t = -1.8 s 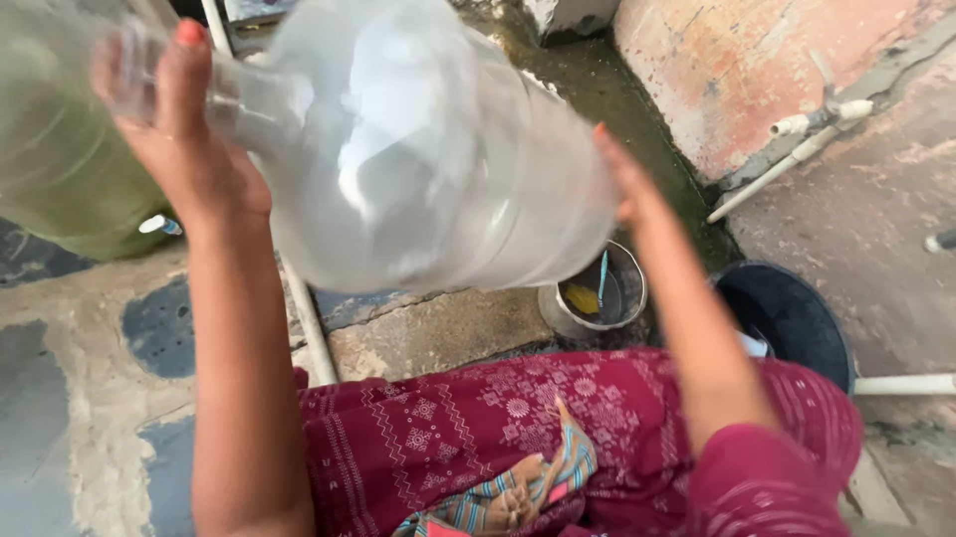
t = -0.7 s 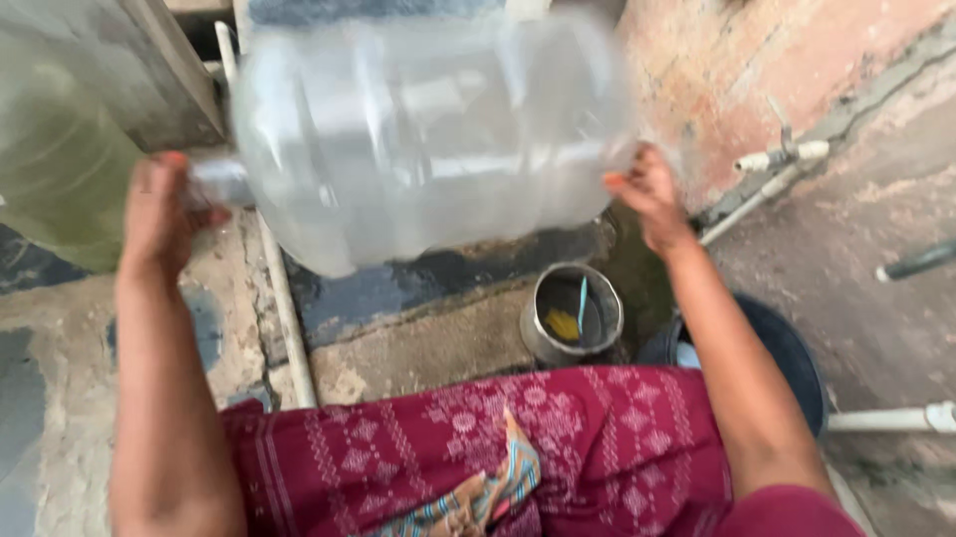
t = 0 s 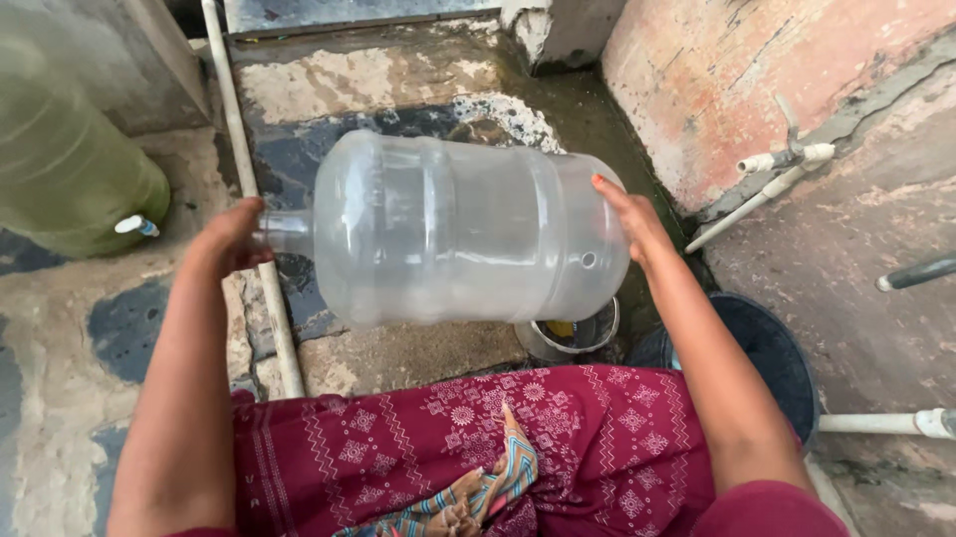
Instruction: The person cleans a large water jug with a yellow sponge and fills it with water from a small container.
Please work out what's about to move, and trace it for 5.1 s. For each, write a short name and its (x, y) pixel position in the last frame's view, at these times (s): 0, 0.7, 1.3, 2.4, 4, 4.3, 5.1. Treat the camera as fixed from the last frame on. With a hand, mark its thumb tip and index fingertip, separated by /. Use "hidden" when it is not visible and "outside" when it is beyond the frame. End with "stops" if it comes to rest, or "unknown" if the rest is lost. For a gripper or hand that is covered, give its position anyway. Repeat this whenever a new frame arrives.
clear ribbed plastic water jug: (463, 231) (451, 175) (464, 92) (479, 121) (357, 185) (349, 179) (497, 98)
left hand: (258, 199)/(260, 218) (208, 178)/(232, 195) (149, 128)/(165, 112) (220, 160)/(244, 165) (320, 189)/(352, 179) (354, 186)/(381, 169) (387, 193)/(407, 181)
right hand: (601, 180)/(595, 192) (644, 155)/(621, 156) (745, 133)/(694, 97) (701, 137)/(694, 114) unknown

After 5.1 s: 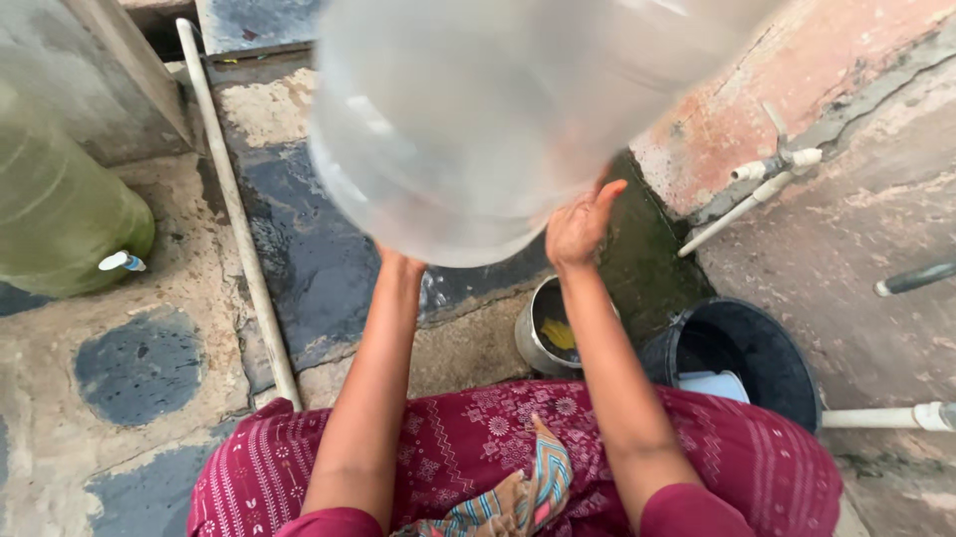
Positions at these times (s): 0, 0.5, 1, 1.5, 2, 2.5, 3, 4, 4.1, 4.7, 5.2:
clear ribbed plastic water jug: (500, 97) (279, 85) (329, 64) (373, 80) (405, 70) (484, 51) (468, 13) (271, 63) (391, 64) (301, 89) (598, 74)
left hand: (387, 195)/(407, 182) (346, 196)/(365, 180) (345, 199)/(363, 181) (372, 206)/(391, 192) (375, 206)/(395, 191) (383, 205)/(402, 191) (385, 209)/(407, 193) (176, 163)/(211, 103) (210, 138)/(249, 86) (120, 154)/(171, 99) (231, 112)/(258, 45)
right hand: (621, 188)/(601, 137) (361, 234)/(367, 192) (356, 204)/(364, 183) (389, 215)/(400, 202) (394, 214)/(404, 203) (418, 195)/(427, 185) (417, 164)/(425, 144) (454, 216)/(475, 172) (447, 214)/(469, 173) (408, 234)/(419, 184) (436, 223)/(444, 191)

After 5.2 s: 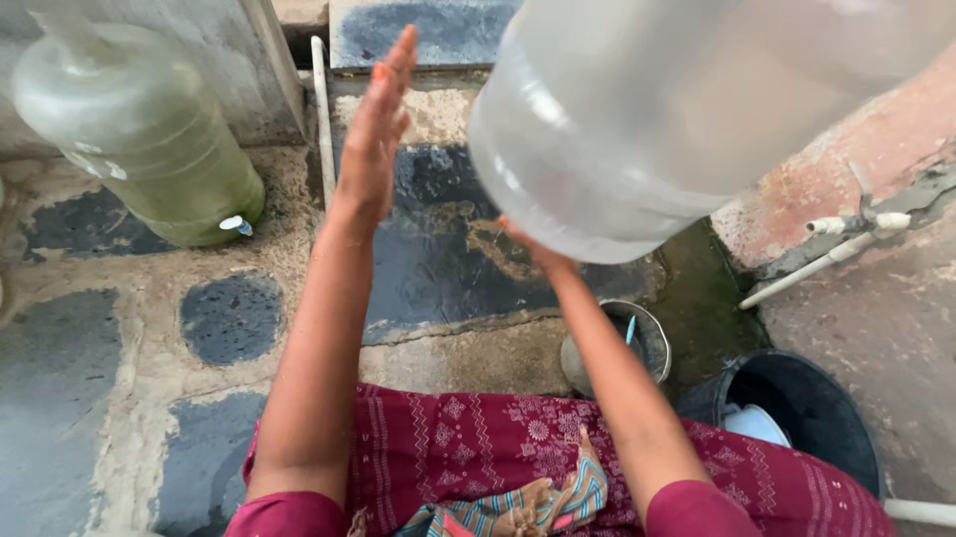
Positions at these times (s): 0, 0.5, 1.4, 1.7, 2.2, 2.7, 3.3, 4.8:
clear ribbed plastic water jug: (672, 104) (403, 107) (419, 107) (506, 119) (761, 75) (600, 50) (590, 38) (592, 48)
left hand: (376, 83)/(398, 41) (284, 134)/(333, 90) (286, 120)/(306, 84) (356, 123)/(351, 104) (472, 188)/(500, 193) (471, 204)/(499, 205) (496, 206)/(524, 219) (485, 181)/(508, 176)
right hand: (502, 217)/(514, 192) (490, 230)/(505, 206) (493, 224)/(502, 211) (491, 217)/(499, 211) (548, 150)/(558, 137) (502, 198)/(515, 184) (532, 179)/(546, 167) (518, 172)/(548, 152)

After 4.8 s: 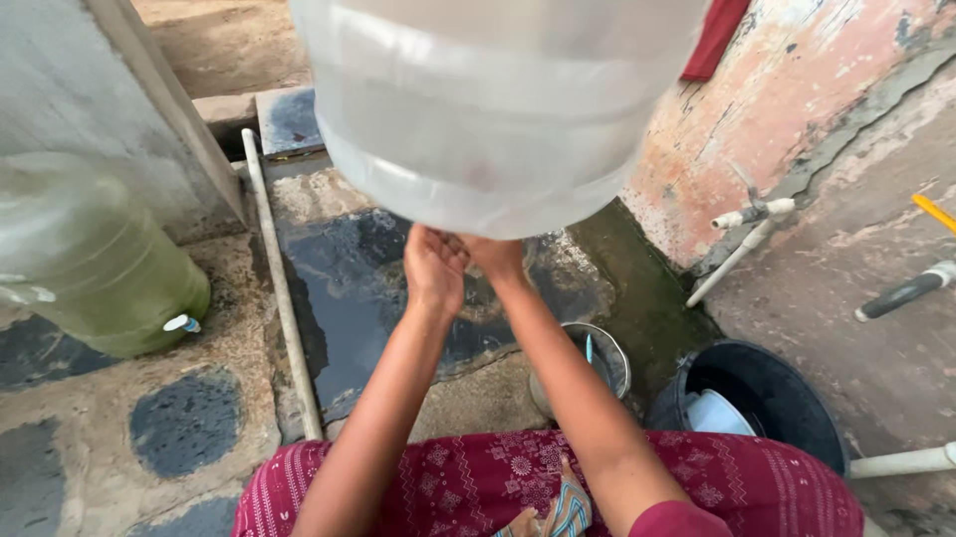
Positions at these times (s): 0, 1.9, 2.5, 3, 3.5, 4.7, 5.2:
clear ribbed plastic water jug: (493, 92) hidden outside outside stops
left hand: (420, 226)/(441, 218) outside outside unknown

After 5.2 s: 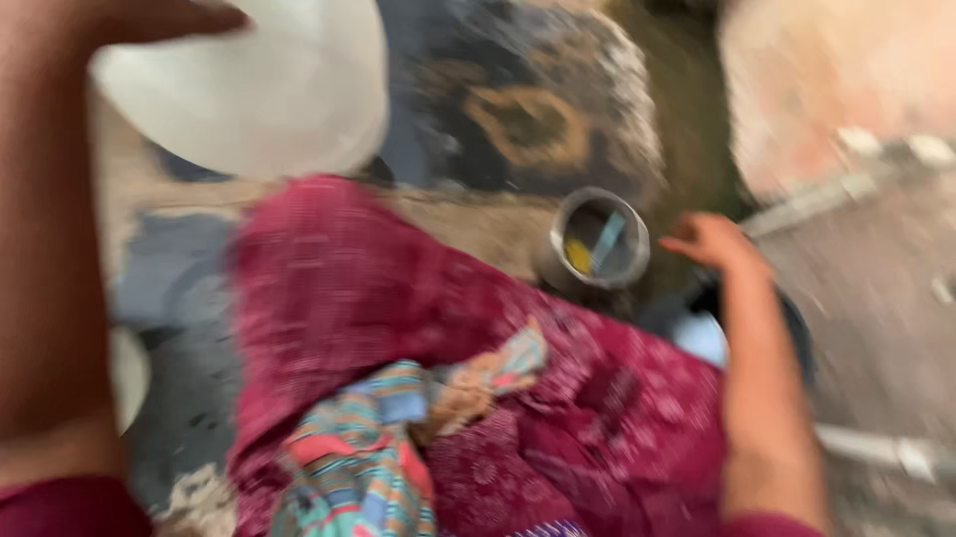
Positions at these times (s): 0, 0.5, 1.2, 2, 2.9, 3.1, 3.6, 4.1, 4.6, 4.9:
whitish translucent plastic water jug: hidden hidden (493, 101) (529, 167) (527, 156) (531, 141) (526, 131) stops
blue and purple toothbrush: (606, 242) (596, 253) (597, 216) (620, 84) (573, 94) (621, 56) (626, 51) (611, 64) (584, 76) (582, 76)
right hand: (664, 248)/(678, 239) (598, 246)/(613, 246) (591, 202)/(601, 203) (636, 55)/(683, 28) (591, 51)/(604, 45) outside outside outside outside outside

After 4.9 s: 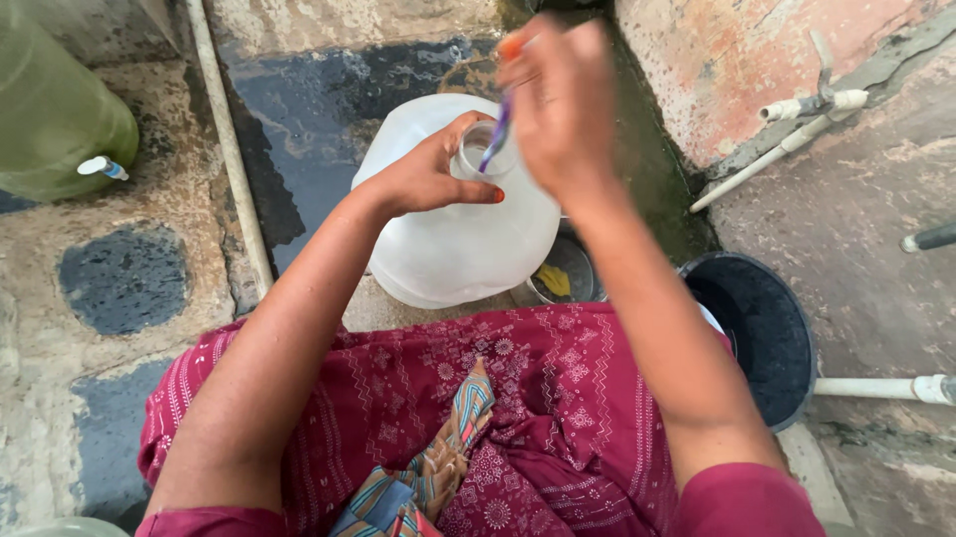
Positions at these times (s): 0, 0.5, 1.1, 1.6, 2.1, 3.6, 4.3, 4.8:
blue and purple toothbrush: (500, 122) (521, 125) (504, 150) (528, 125) (542, 117) (513, 145) (521, 139) (508, 168)
left hand: (500, 200)/(505, 129) (503, 209)/(512, 142) (499, 209)/(508, 136) (513, 205)/(497, 125) (489, 206)/(495, 129) (454, 210)/(487, 128) stops
right hand: (522, 60)/(517, 64) (545, 57)/(538, 66) (504, 85)/(509, 96) (556, 59)/(551, 60) (583, 39)/(572, 61) (512, 78)/(513, 91) (528, 82)/(527, 99) (494, 116)/(501, 118)

